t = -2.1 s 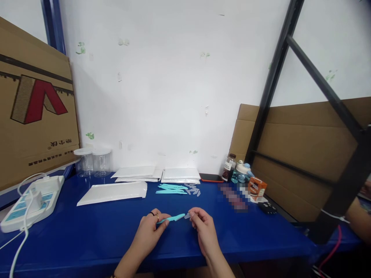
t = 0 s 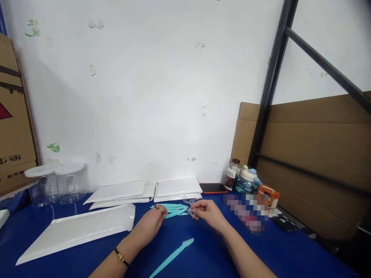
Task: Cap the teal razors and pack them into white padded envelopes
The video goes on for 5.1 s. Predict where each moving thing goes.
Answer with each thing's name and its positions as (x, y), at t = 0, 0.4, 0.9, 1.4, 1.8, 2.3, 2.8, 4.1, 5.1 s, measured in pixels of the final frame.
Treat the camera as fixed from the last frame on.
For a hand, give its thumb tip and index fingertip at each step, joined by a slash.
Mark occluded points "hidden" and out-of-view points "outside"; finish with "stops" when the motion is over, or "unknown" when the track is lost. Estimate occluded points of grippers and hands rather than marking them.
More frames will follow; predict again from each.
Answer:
teal razor: (173, 215) (173, 216) (173, 218) (173, 219) (174, 220) (174, 235) stops
teal razor: hidden hidden hidden hidden hidden hidden (174, 211) (174, 226) (174, 226)
clear razor cap: (190, 211) (190, 212) (188, 211) (186, 214) (185, 217) (191, 233) stops
clear razor cap: hidden hidden hidden hidden hidden hidden (195, 207) (187, 227) (187, 227)
left hand: (164, 213)/(165, 220) (165, 213)/(166, 220) (165, 215)/(166, 221) (166, 215)/(166, 221) (167, 217)/(168, 223) (163, 217)/(167, 212) (162, 212)/(161, 217) (163, 216)/(166, 214) (163, 214)/(162, 221)
right hand: (192, 210)/(191, 209) (192, 209)/(190, 209) (190, 212)/(188, 211) (189, 214)/(187, 213) (188, 216)/(186, 216) (205, 206)/(200, 205) (200, 208)/(199, 211) (194, 212)/(191, 215) (197, 210)/(193, 211)

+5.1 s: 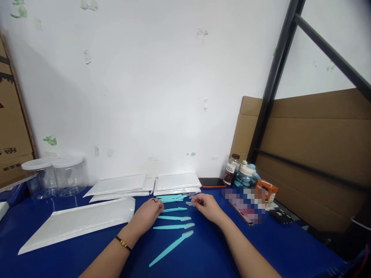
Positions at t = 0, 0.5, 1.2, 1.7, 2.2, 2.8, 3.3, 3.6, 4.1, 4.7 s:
teal razor: hidden hidden hidden (170, 205) (169, 204) (168, 205) (169, 204) (174, 207) (174, 215) hidden
clear razor cap: (190, 203) (190, 204) (185, 216) (185, 216) (185, 216) (185, 216) (185, 216) (185, 216) hidden hidden
left hand: (163, 207)/(162, 213) (162, 206)/(161, 213) (162, 208)/(164, 209) (158, 204)/(159, 207) (159, 199)/(158, 205) (160, 200)/(160, 205) (160, 200)/(160, 205) (163, 204)/(163, 210) (163, 208)/(166, 206) (163, 208)/(163, 210)
right hand: (196, 204)/(192, 205) (196, 205)/(192, 206) (197, 206)/(192, 206) (198, 205)/(195, 206) (193, 202)/(192, 205) (192, 201)/(191, 204) (193, 201)/(192, 204) (190, 209)/(189, 211) (199, 201)/(194, 198) (192, 205)/(190, 205)

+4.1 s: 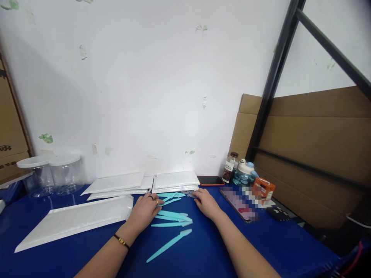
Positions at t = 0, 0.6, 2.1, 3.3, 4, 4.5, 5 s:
teal razor: (169, 202) (170, 207) (171, 210) hidden hidden hidden hidden
teal razor: hidden hidden (170, 204) (174, 213) hidden hidden hidden
teal razor: hidden hidden hidden (170, 198) (170, 206) stops
left hand: (161, 206)/(164, 204) (161, 206)/(161, 208) (158, 203)/(157, 209) (166, 214)/(170, 212) (159, 208)/(161, 210) stops
right hand: (198, 199)/(192, 196) (190, 203)/(188, 203) (190, 200)/(187, 201) (188, 200)/(186, 202) (190, 196)/(187, 196) (187, 198)/(185, 197) (191, 202)/(187, 203)

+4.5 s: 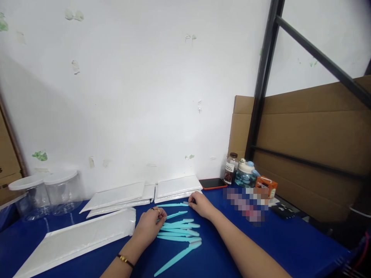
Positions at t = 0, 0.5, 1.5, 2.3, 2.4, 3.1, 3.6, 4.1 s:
teal razor: (173, 205) (173, 205) (173, 205) (178, 204) (180, 203) (181, 214) hidden hidden
bunch of teal razors: hidden hidden hidden hidden hidden (182, 230) (189, 220) (195, 200)
left hand: (163, 218)/(165, 220) (162, 217)/(164, 220) (167, 215)/(168, 213) (170, 213)/(171, 204) (170, 214)/(171, 204) (184, 251)/(176, 210) (180, 231)/(181, 222) unknown
right hand: (191, 204)/(189, 203) (196, 209)/(191, 210) (199, 198)/(196, 199) (195, 205)/(194, 206) (196, 205)/(195, 207) (191, 210)/(190, 210) (195, 197)/(194, 199) (187, 210)/(181, 198)

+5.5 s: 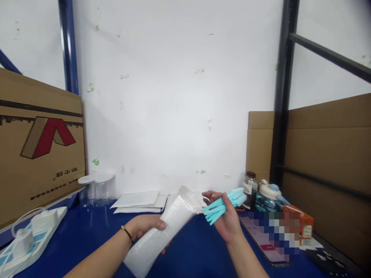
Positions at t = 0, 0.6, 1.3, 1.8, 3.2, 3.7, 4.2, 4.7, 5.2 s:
white padded envelope: (162, 232) (187, 238) (173, 225) (164, 238) (139, 202) (140, 199) (138, 197) stops
white padded envelope: (184, 199) (184, 199) (184, 199) (184, 199) (184, 199) (184, 199) (184, 199) (184, 197) (189, 228)
left hand: (163, 228)/(174, 233) (190, 228)/(205, 240) (171, 217)/(191, 217) (171, 208)/(175, 204) (140, 201)/(150, 194) (146, 210)/(152, 195) (140, 208)/(146, 190) (145, 201)/(146, 184) (175, 233)/(185, 204)
right hand: (224, 193)/(213, 199) (210, 203)/(202, 193) (193, 189)/(189, 183) (187, 203)/(184, 205) unknown

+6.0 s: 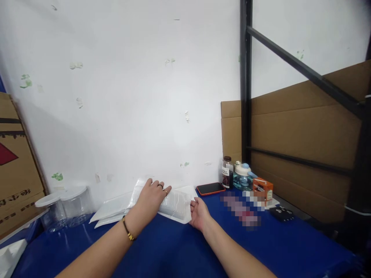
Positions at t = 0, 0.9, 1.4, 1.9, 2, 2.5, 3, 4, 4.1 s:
white padded envelope: (165, 202) (142, 209) (116, 206) (102, 235) (105, 237) (97, 238) stops
bunch of teal razors: hidden (186, 212) (180, 220) (178, 224) stops
teal razor: hidden hidden (161, 231) (161, 231) (161, 231) (169, 245) (180, 250) stops
left hand: (158, 198)/(171, 190) (128, 222)/(146, 199) (111, 202)/(131, 191) (67, 256)/(101, 218) (81, 252)/(110, 216) (155, 239)/(160, 240) (170, 213)/(171, 211) (165, 212)/(166, 215) (164, 213)/(166, 212)
right hand: (192, 199)/(184, 201) (196, 196)/(197, 206) (189, 204)/(191, 210) (185, 208)/(188, 218) (185, 208)/(188, 217) (191, 212)/(189, 213) (188, 214)/(186, 214) (190, 207)/(189, 209) (190, 209)/(188, 208)

